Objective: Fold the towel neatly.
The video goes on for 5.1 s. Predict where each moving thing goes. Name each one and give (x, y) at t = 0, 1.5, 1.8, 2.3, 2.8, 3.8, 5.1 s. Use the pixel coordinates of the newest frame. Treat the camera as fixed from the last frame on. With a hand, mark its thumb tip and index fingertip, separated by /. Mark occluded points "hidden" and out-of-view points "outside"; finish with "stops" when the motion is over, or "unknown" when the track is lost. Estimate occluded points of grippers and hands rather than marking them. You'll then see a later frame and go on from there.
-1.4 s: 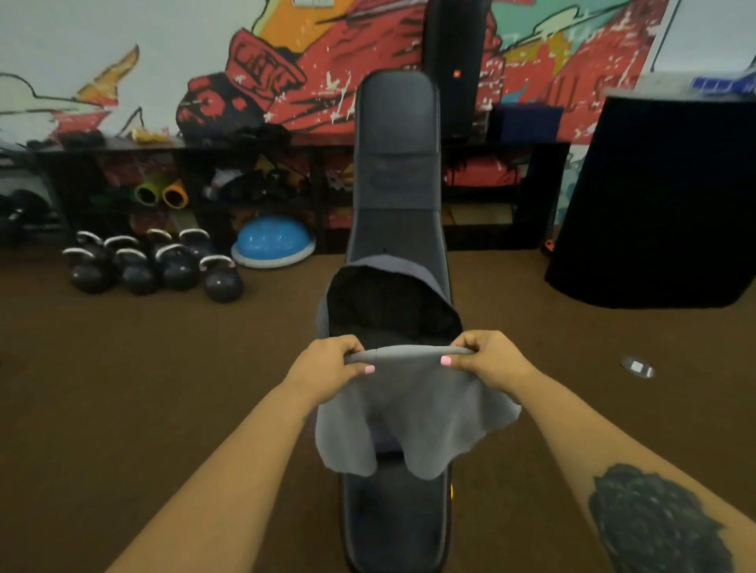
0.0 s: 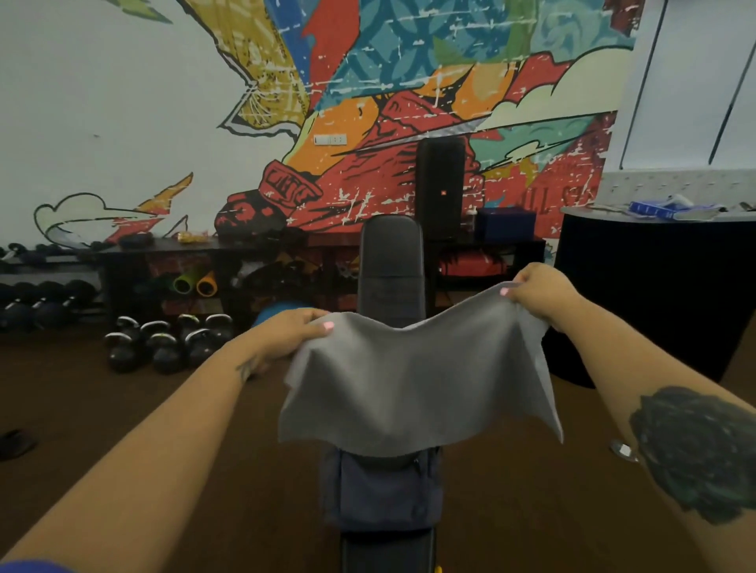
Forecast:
light gray towel: (419, 380) (460, 422) (430, 410) (438, 420) (432, 413) (454, 411) (398, 336)
left hand: (337, 325)/(339, 328) (445, 324)/(427, 327) (441, 313)/(434, 317) (441, 308)/(429, 322) (427, 292)/(429, 310) (456, 298)/(461, 314) (394, 203)/(397, 212)
right hand: (503, 290)/(512, 298) (430, 312)/(432, 304) (436, 308)/(431, 308) (442, 302)/(430, 303) (433, 315)/(426, 298) (448, 302)/(481, 303) (428, 404)/(443, 406)

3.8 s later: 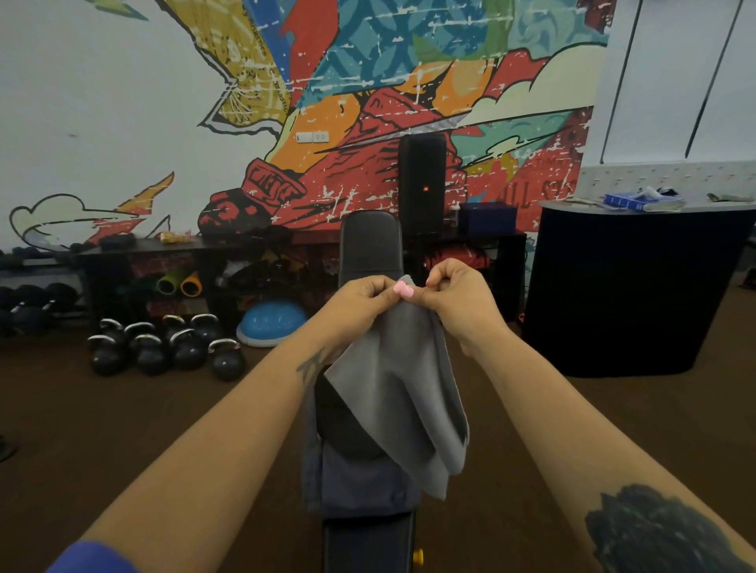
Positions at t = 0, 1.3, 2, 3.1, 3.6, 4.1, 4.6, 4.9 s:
light gray towel: (404, 388) (352, 320) (319, 324) (353, 310) (358, 302) (361, 297) (364, 290) (370, 288)
left hand: (406, 284)/(412, 299) (345, 195)/(349, 204) (322, 212)/(330, 218) (349, 191)/(358, 195) (347, 173)/(354, 180) (350, 168)/(355, 173) (356, 151)/(360, 159) (357, 150)/(363, 156)
right hand: (397, 287)/(428, 288) (383, 384)/(397, 385) (389, 389)/(395, 391) (383, 341)/(393, 330) (403, 333)/(388, 326) (406, 343)/(409, 339) (412, 342)/(417, 336) (421, 341)/(419, 334)

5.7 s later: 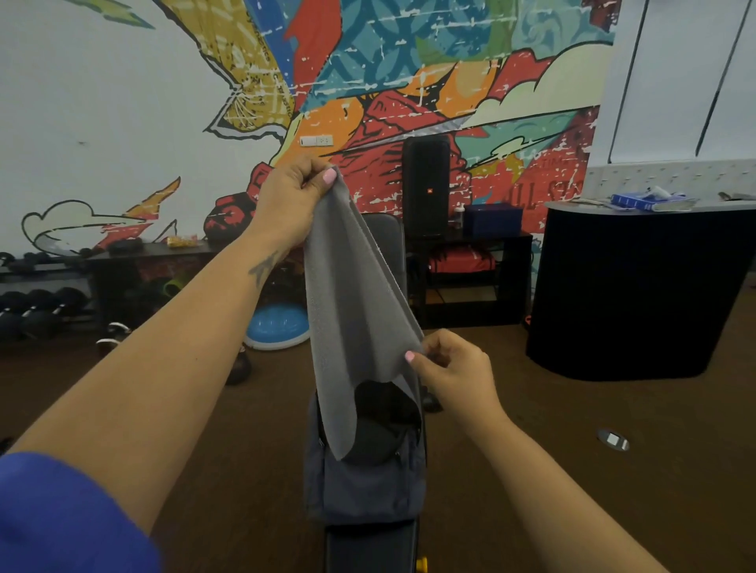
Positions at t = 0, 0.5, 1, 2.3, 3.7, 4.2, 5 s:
light gray towel: (357, 310) (365, 347) (392, 368) (419, 387) (415, 394) (434, 365) (445, 341)
left hand: (331, 170)/(339, 177) (283, 260)/(292, 267) (296, 279)/(308, 287) (409, 310)/(424, 307) (420, 318)/(414, 300) (425, 407)/(414, 383) (385, 375)/(390, 384)
right hand: (407, 354)/(416, 359) (464, 304)/(466, 297) (488, 290)/(480, 292) (411, 299)/(429, 289) (405, 338)/(412, 298) (404, 303)/(415, 299) (478, 261)/(481, 263)

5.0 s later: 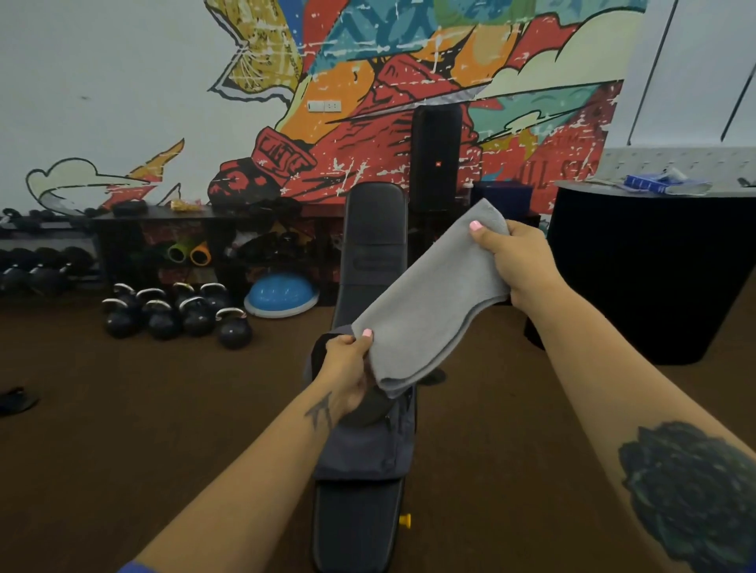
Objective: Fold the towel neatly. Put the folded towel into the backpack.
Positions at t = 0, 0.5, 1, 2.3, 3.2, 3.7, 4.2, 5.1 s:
light gray towel: (433, 301) (451, 319) (423, 342) (344, 261) (365, 280) (364, 258) (369, 252) (379, 312)
left hand: (373, 333)/(378, 342) (383, 353)/(384, 320) (378, 345)/(370, 297) (337, 274)/(336, 264) (354, 263)/(366, 246) (354, 242)/(357, 213) (350, 240)/(341, 206) (337, 314)/(337, 308)
right hand: (471, 220)/(475, 224) (506, 260)/(507, 268) (463, 303)/(464, 313) (352, 251)/(345, 252) (363, 268)/(356, 262) unknown

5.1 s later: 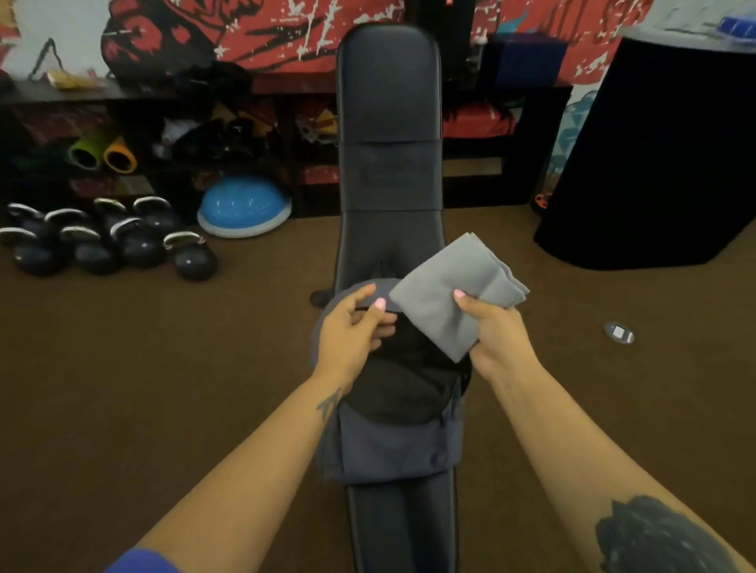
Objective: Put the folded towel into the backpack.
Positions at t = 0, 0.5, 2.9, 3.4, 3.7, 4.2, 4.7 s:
light gray towel: (457, 293) (411, 346) hidden hidden hidden hidden hidden
blue-gray backpack: (393, 388) (388, 379) (413, 386) (420, 389) (413, 385) (408, 387) (393, 374)
left hand: (379, 302)/(373, 283) (369, 351)/(370, 343) (387, 442)/(398, 439) (379, 437)/(392, 437) (379, 424)/(390, 424) (379, 425)/(388, 423) (379, 426)/(395, 403)
right hand: (451, 293)/(471, 283) (418, 348)/(416, 339) unknown

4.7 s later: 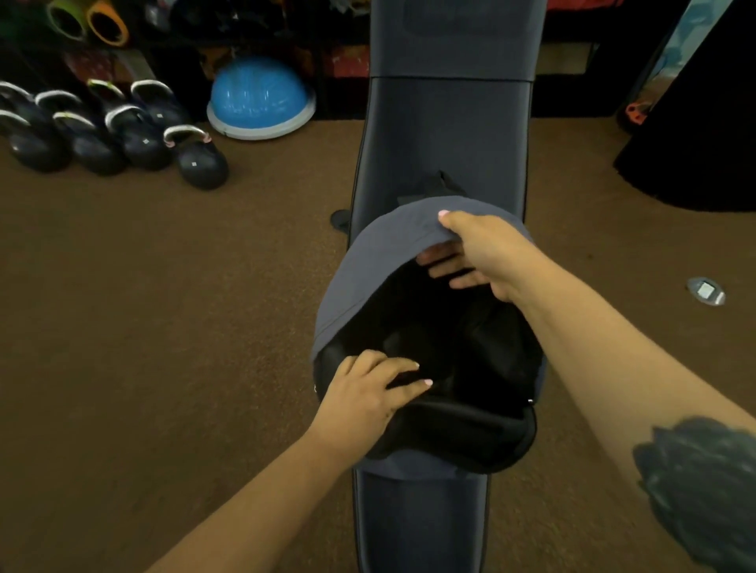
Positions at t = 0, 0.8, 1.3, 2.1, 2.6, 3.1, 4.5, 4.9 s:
blue-gray backpack: (430, 340) (424, 336) (426, 343) (435, 348) (438, 356) (433, 357) (443, 355) (447, 350)
left hand: (400, 407)/(427, 379) (398, 450)/(429, 438) (398, 457)/(425, 453) (405, 484)/(427, 484) (400, 483)/(424, 484) (407, 479)/(424, 481) (411, 482)/(432, 482) (412, 485)/(433, 485)
right hand: (438, 216)/(425, 249) (419, 355)/(402, 310) (442, 303)/(446, 297) (385, 434)/(369, 413) (412, 433)/(395, 399) (470, 427)/(448, 362) (411, 426)/(414, 404) (384, 391)/(370, 373)

